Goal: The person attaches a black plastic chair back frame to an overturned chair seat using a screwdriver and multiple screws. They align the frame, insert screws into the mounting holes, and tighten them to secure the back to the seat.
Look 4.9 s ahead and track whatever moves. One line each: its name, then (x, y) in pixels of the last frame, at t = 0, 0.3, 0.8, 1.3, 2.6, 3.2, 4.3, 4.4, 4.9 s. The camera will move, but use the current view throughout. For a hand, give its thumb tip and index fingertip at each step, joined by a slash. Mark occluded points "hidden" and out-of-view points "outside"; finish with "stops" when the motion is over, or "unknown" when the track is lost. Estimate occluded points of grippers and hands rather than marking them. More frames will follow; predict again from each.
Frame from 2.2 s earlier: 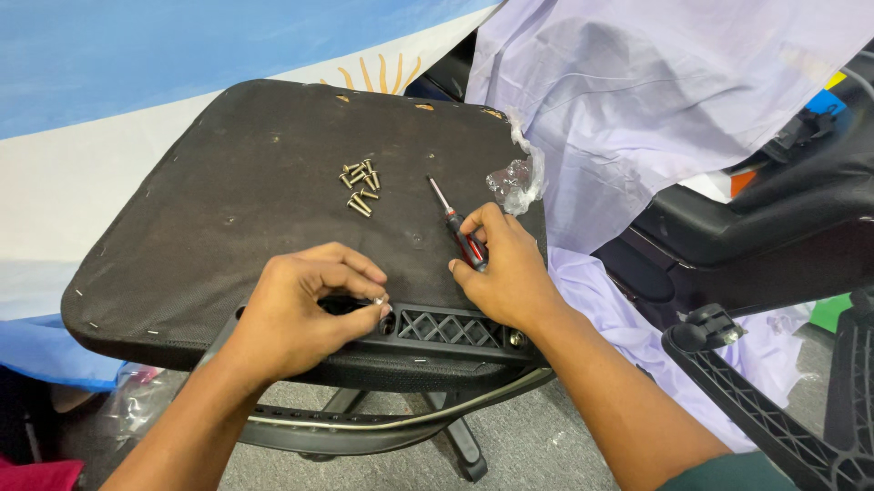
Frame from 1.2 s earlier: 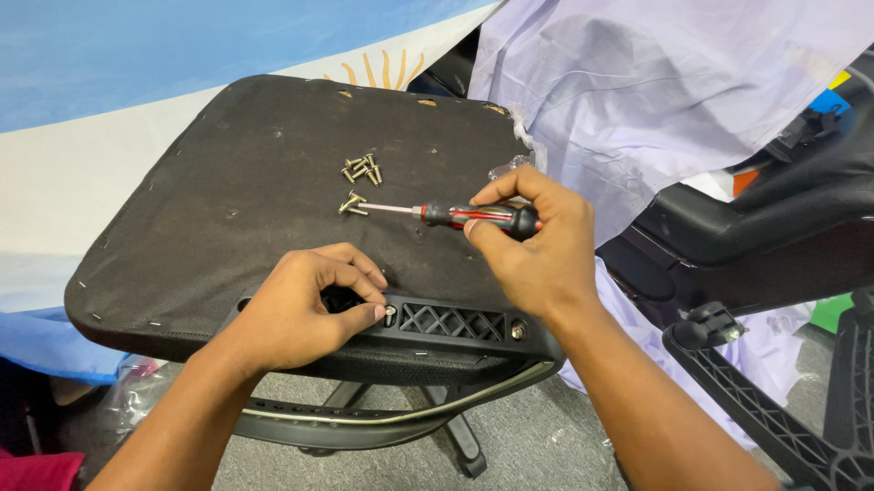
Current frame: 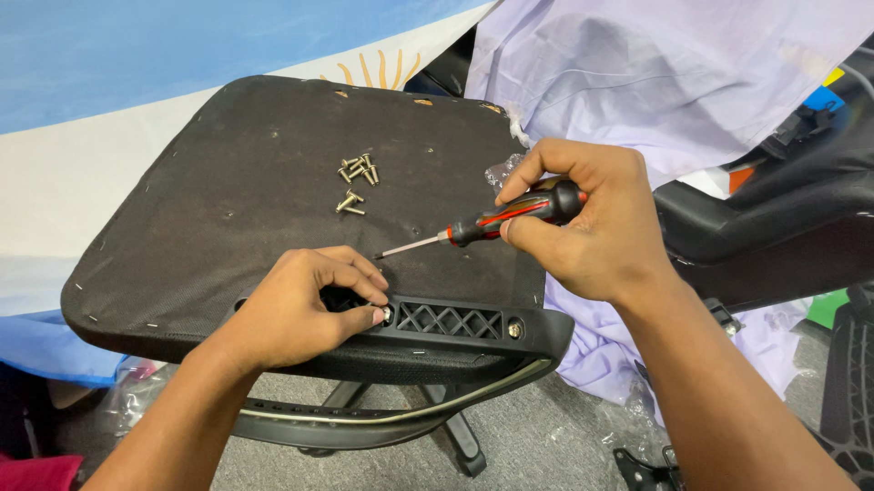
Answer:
red and black screwdriver: (478, 228) (486, 223) (484, 232) (463, 244) (364, 271) (365, 267) (351, 234) (368, 269) (363, 268)
left hand: (377, 319)/(387, 306) (377, 319)/(383, 308) (376, 321)/(384, 308) (376, 323)/(387, 312) (378, 333)/(376, 317) (375, 336)/(376, 325) stops
right hand: (513, 224)/(516, 207) (523, 216)/(524, 200) (516, 228)/(517, 208) (488, 237)/(492, 219) (329, 243)/(392, 223) (322, 248)/(382, 225) (362, 247)/(420, 243) (369, 246)/(419, 240) (358, 244)/(406, 232)

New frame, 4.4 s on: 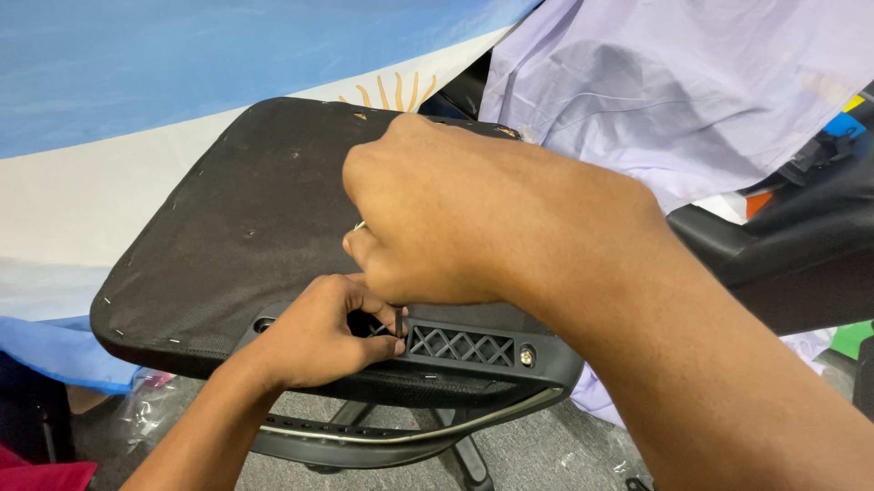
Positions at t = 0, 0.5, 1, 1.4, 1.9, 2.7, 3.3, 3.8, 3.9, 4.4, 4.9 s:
red and black screwdriver: (397, 286) (392, 285) (388, 245) (395, 284) (406, 280) (386, 233) (412, 260) (372, 263) (369, 255) (401, 255) (397, 265)
left hand: (396, 353)/(395, 345) (395, 351)/(395, 342) (393, 347)/(395, 341) (394, 349)/(399, 331) (395, 352)/(395, 344) (393, 351)/(393, 343) (401, 399)/(392, 336) (404, 377)/(391, 339) (403, 378)/(392, 341) (409, 349)/(398, 347) (408, 347)/(395, 344)
right hand: (400, 264)/(447, 259) (389, 262)/(434, 251) (395, 252)/(445, 243) (397, 266)/(439, 242) (381, 239)/(420, 226) (405, 260)/(455, 248) (374, 229)/(426, 220) (279, 231)/(315, 225) (286, 210)/(340, 213) (353, 143)/(374, 224) (357, 109)/(375, 199)

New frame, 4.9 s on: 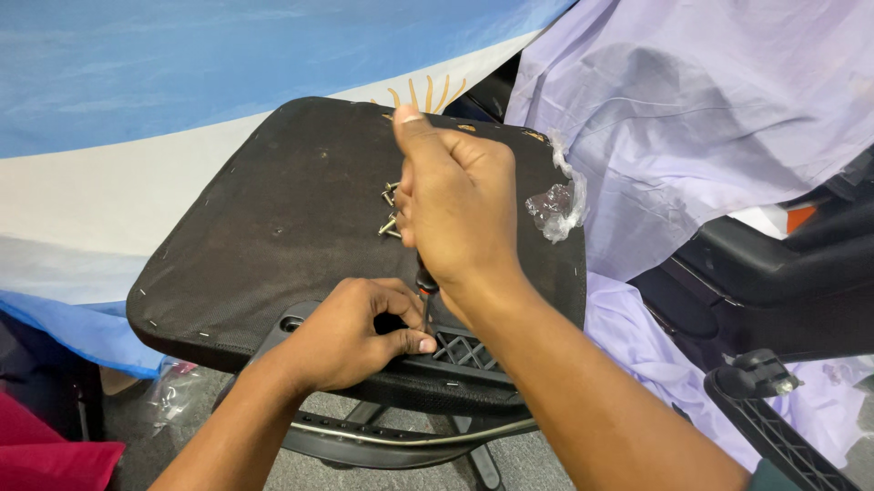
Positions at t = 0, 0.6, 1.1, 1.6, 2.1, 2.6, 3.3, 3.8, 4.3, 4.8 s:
red and black screwdriver: (427, 266) (401, 278) (408, 265) (409, 282) (398, 279) (407, 282) (394, 278) (398, 282) (402, 277) (404, 268)
left hand: (433, 347)/(420, 344) (425, 348)/(419, 349) (426, 346)/(423, 346) (417, 354)/(419, 357) (416, 352)/(420, 348) (420, 358)/(416, 348) (418, 356)/(420, 342) (414, 352)/(415, 352) (421, 354)/(423, 354) (423, 357)/(419, 352)
right hand: (393, 112)/(408, 200) (300, 184)/(372, 247) (326, 212)/(383, 252) (339, 165)/(391, 247) (311, 212)/(401, 276) (367, 143)/(397, 235) (313, 225)/(389, 262) (325, 182)/(370, 244) (316, 187)/(402, 244) (345, 163)/(372, 229)

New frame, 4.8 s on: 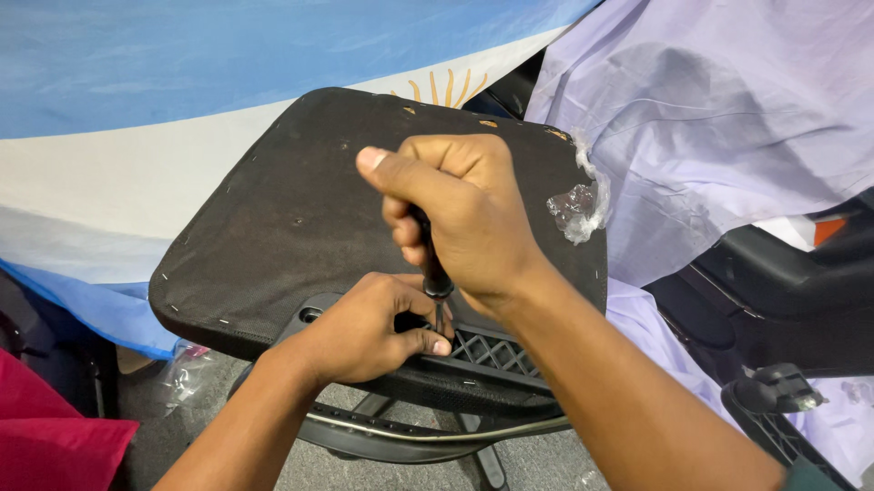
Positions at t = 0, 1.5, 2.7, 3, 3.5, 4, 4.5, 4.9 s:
red and black screwdriver: (433, 262) (443, 266) (457, 264) (447, 272) (449, 273) (454, 262) (437, 268) (440, 268)
right hand: (379, 153)/(403, 221) (402, 160)/(446, 240) (400, 164)/(431, 248) (402, 152)/(426, 225) (370, 213)/(456, 257) (399, 169)/(439, 248) (374, 229)/(409, 256) (369, 183)/(438, 245)

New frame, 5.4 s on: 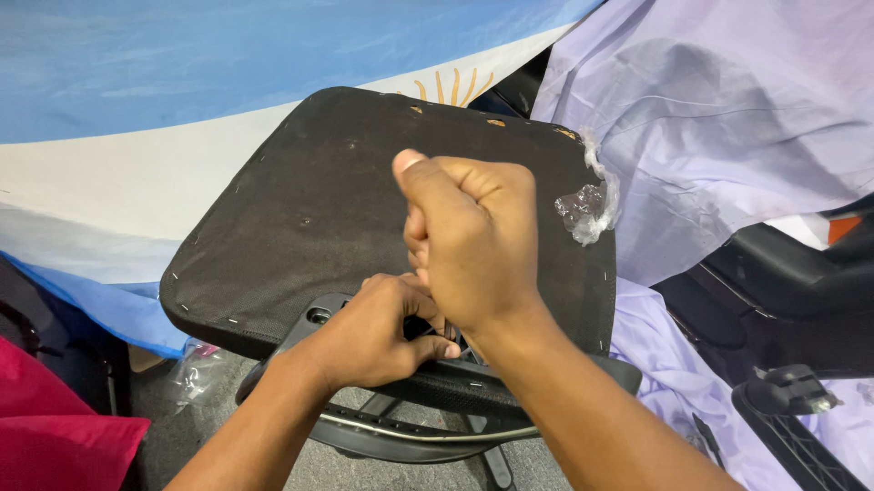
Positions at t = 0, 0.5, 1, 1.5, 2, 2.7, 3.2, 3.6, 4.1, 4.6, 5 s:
red and black screwdriver: (451, 280) (446, 269) (466, 254) (473, 277) (457, 285) (455, 273) (474, 269) (472, 255) (475, 274) (476, 263) (478, 257)
left hand: (450, 355)/(444, 341) (464, 356)/(451, 340) (463, 353)/(451, 344) (473, 353)/(456, 343) (473, 354)/(459, 344) stops
right hand: (403, 169)/(422, 244) (378, 207)/(437, 277) (449, 170)/(453, 188) (439, 265)/(492, 243) (469, 273)/(502, 271) (441, 291)/(483, 256) (454, 253)/(510, 232) (455, 257)/(513, 241) (451, 234)/(511, 242) (474, 243)/(507, 222) (472, 260)/(509, 238)

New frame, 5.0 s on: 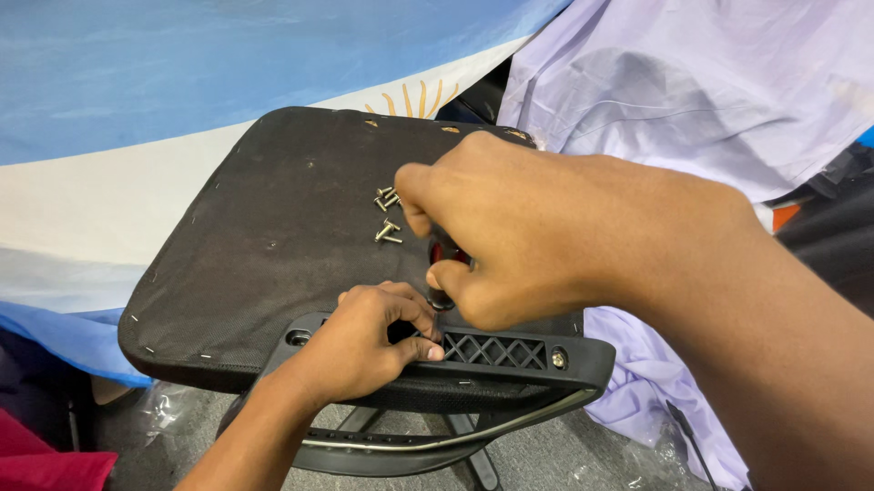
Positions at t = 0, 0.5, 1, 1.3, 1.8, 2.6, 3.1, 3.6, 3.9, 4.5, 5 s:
red and black screwdriver: (442, 265) (475, 216) (479, 228) (475, 229) (469, 232) (366, 229) (348, 233) (350, 236) (351, 236) (333, 245) (332, 258)
metal screw: hidden hidden hidden (400, 213) (327, 274) (292, 328) (297, 330) stops
left hand: (442, 356)/(433, 346) (424, 325)/(422, 293) (401, 227)/(382, 226) (402, 218)/(398, 210) (333, 281)/(324, 276) (283, 337)/(289, 326) (283, 339)/(288, 330) (292, 336)/(292, 329) (299, 335)/(299, 326) (295, 339)/(295, 330) (295, 341)/(299, 331)
right hand: (436, 268)/(472, 244) (466, 165)/(527, 176) (458, 197)/(506, 196) (449, 203)/(495, 195) (444, 204)/(492, 193) (342, 199)/(396, 183) (318, 203)/(376, 189) (323, 206)/(382, 195) (322, 206)/(381, 193) (308, 202)/(367, 200) (304, 224)/(358, 214)

